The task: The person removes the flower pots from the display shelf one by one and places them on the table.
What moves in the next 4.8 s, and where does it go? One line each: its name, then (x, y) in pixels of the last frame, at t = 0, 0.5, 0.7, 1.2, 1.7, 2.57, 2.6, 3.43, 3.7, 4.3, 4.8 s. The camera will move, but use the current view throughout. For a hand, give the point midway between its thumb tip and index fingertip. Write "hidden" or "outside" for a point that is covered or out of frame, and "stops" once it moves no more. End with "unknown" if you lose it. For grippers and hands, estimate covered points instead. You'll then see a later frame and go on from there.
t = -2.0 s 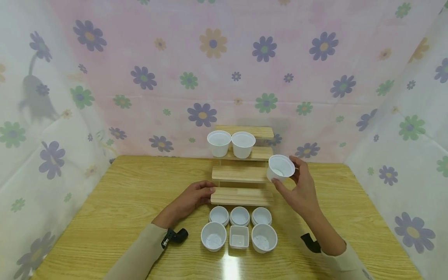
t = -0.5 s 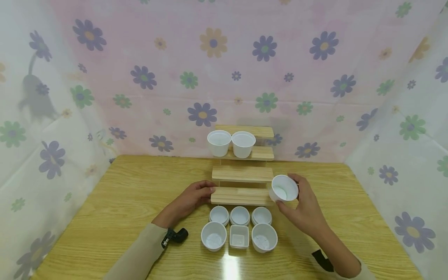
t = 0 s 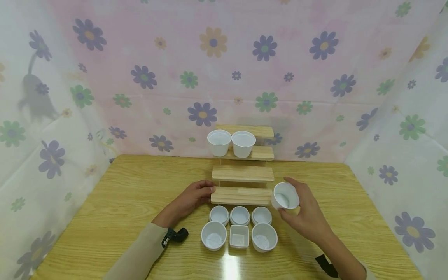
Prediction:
white round plastic flower pot: (285, 197) (288, 200) (288, 202) (287, 206) (284, 208) (284, 208) (284, 208) (285, 205) (286, 205) (286, 207) (285, 210)
right hand: (278, 195) (282, 198) (282, 200) (280, 204) (277, 207) (278, 207) (278, 207) (280, 204) (280, 205) (281, 206) (279, 210)

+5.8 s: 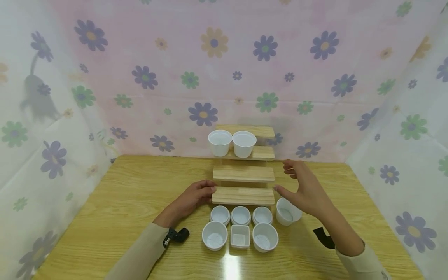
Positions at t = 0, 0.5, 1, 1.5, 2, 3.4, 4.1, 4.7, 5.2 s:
white round plastic flower pot: (244, 144) (244, 144) (244, 144) (244, 144) (244, 143) (267, 151) (280, 166) (289, 176) (294, 181)
right hand: (275, 175) (263, 155) (249, 139) (239, 137) (238, 139) (262, 149) (274, 164) (284, 174) (290, 180)

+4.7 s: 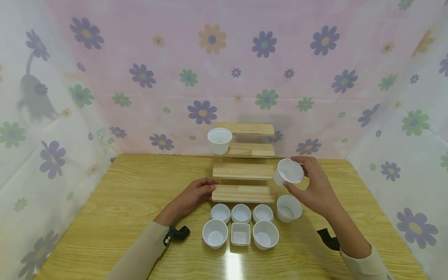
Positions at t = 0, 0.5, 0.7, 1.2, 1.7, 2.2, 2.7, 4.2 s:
white round plastic flower pot: (289, 173) (295, 179) (297, 181) (306, 184) (314, 189) (317, 198) (315, 205) (311, 211)
right hand: (284, 172) (290, 178) (292, 180) (300, 181) (307, 186) (309, 198) (308, 206) (297, 179)

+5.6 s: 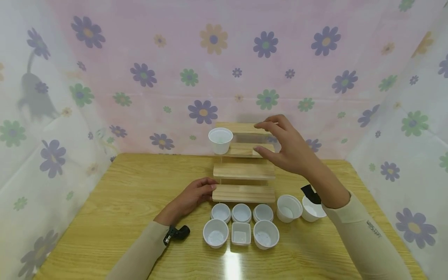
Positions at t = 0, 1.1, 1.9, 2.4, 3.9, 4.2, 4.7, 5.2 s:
white round plastic flower pot: (221, 140) (221, 140) (220, 140) (220, 140) (236, 150) (241, 153) (249, 159) (264, 167)
right hand: (250, 139) (210, 133) (207, 139) (207, 140) (222, 146) (225, 150) (234, 156) (252, 164)

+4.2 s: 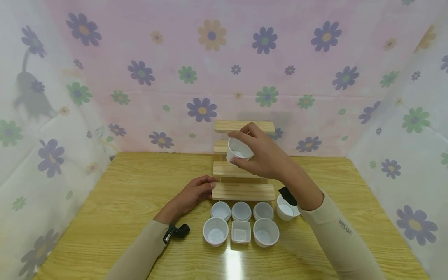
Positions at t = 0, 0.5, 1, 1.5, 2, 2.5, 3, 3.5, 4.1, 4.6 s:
white round plastic flower pot: (240, 151) (249, 158) (264, 166) (285, 170) (298, 173) (316, 174) (332, 178) (342, 183) (345, 191) (342, 200)
right hand: (224, 148) (233, 155) (251, 162) (273, 168) (289, 170) (305, 171) (322, 175) (333, 178) (338, 190) (337, 198)

